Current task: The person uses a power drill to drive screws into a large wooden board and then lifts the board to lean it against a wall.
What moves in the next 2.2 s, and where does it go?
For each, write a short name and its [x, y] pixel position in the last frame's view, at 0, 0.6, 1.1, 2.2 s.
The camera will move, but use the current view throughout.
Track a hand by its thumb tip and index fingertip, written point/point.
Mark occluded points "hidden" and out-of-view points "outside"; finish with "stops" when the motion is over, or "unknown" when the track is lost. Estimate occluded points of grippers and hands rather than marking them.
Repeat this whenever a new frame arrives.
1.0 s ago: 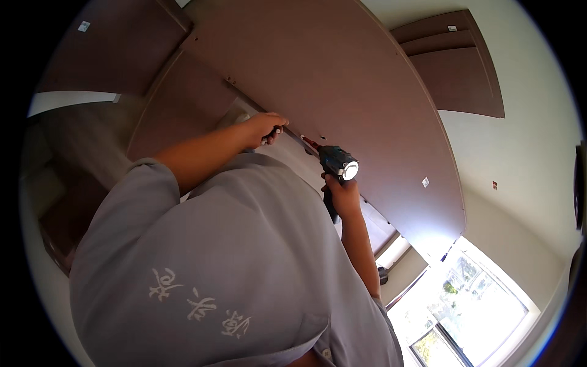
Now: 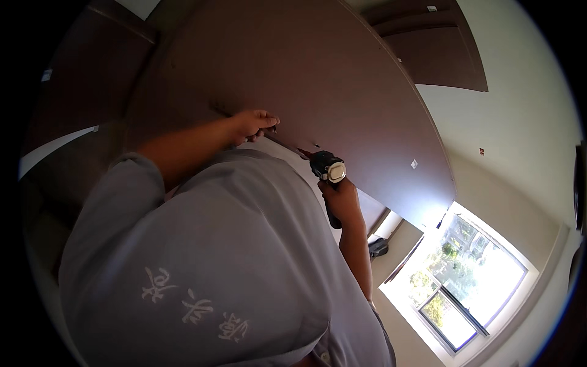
black cordless power drill: [327, 168] [352, 154] [399, 78] [408, 43]
handful of dark screws: [269, 130] [278, 129] [257, 121] [261, 140]
left hand: [274, 120]/[276, 123] [300, 113]/[301, 118] [260, 105]/[266, 106] [262, 120]/[266, 120]
right hand: [323, 184]/[328, 180] [347, 171]/[344, 155] [392, 81]/[389, 78] [404, 48]/[403, 51]

